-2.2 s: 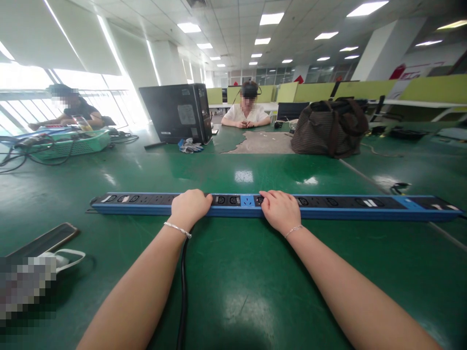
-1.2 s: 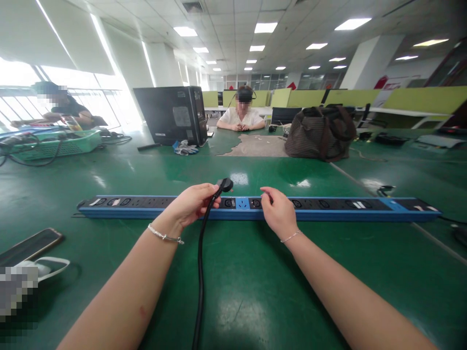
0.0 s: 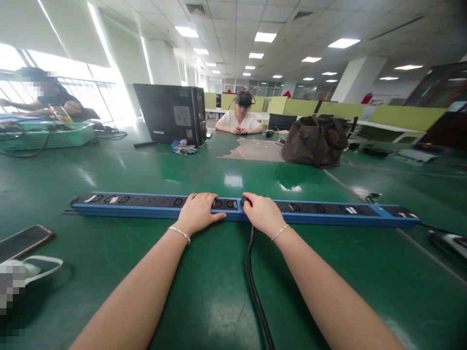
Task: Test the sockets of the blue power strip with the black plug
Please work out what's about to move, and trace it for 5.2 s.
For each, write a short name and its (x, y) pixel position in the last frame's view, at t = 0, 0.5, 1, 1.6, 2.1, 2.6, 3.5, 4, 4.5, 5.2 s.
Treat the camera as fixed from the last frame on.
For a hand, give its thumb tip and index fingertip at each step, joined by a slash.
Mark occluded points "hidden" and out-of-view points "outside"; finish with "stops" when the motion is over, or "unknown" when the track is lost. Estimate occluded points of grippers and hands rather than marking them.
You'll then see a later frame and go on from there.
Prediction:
black plug with cord: (246, 201) (243, 202) (242, 202) (243, 203) (245, 204) (284, 175) (286, 201) stops
left hand: (225, 214)/(218, 198) (225, 214)/(218, 198) (237, 213)/(231, 199) (238, 214)/(234, 197) (239, 214)/(237, 198) (242, 216)/(236, 198) stops
right hand: (247, 201)/(242, 196) (243, 203)/(243, 201) (243, 202)/(242, 205) (243, 207)/(242, 196) (244, 208)/(242, 197) (280, 179)/(278, 165) (286, 203)/(281, 195) (286, 203)/(280, 196) stops

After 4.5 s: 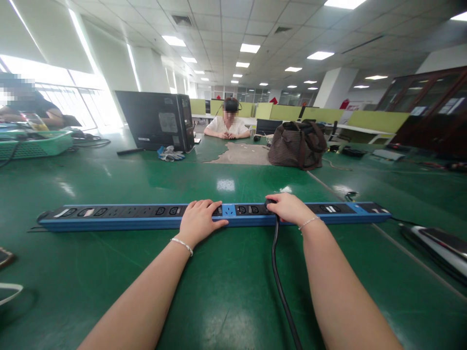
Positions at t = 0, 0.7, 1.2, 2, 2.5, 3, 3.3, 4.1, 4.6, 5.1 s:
black plug with cord: (271, 203) (268, 205) (266, 207) (269, 206) (270, 207) (282, 189) (292, 176) (299, 196) (307, 200) (319, 203)
left hand: (227, 221)/(221, 203) (227, 221)/(222, 203) (236, 222)/(225, 203) (254, 219)/(246, 202) stops

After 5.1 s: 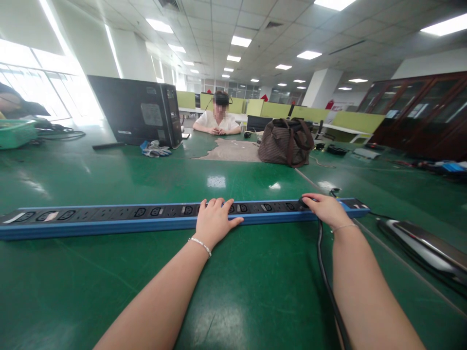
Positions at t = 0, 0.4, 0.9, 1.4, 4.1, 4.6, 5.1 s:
black plug with cord: (306, 200) (304, 202) (302, 203) (300, 203) (339, 200) stops
right hand: (304, 200)/(302, 199) (302, 202)/(300, 202) (298, 202)/(299, 201) (297, 202)/(297, 202) (342, 200)/(346, 201) stops

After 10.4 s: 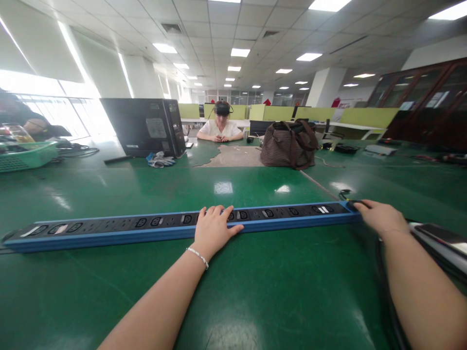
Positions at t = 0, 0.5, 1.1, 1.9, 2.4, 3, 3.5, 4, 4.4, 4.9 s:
black plug with cord: (352, 205) (353, 205) (354, 205) (352, 203) (358, 203) (360, 202) (339, 200) (312, 205) (311, 206) (309, 207)
right hand: (354, 203)/(360, 202) (352, 203)/(358, 203) (354, 204)/(360, 204) (353, 202)/(358, 203) (359, 200)/(365, 204) (364, 201)/(366, 205) (341, 198)/(342, 201) (315, 201)/(316, 207) (310, 206)/(312, 206) (308, 208)/(310, 207)

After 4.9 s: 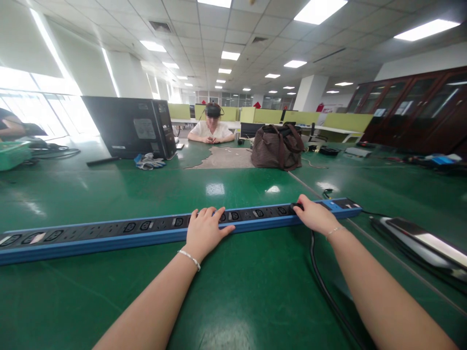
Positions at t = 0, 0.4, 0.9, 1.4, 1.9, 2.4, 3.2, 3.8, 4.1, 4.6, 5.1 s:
black plug with cord: (296, 206) (296, 206) (298, 206) (296, 206) (297, 205) (304, 200) (295, 195) (264, 206) (254, 209) (252, 209) (249, 209)
right hand: (295, 207)/(297, 206) (295, 206)/(296, 206) (295, 206)/(298, 207) (293, 210)/(301, 211) (295, 208)/(302, 209) (299, 203)/(306, 203) (294, 196)/(298, 192) (267, 205)/(266, 203) (253, 210)/(252, 207) (251, 209)/(249, 206) (248, 210)/(248, 207)

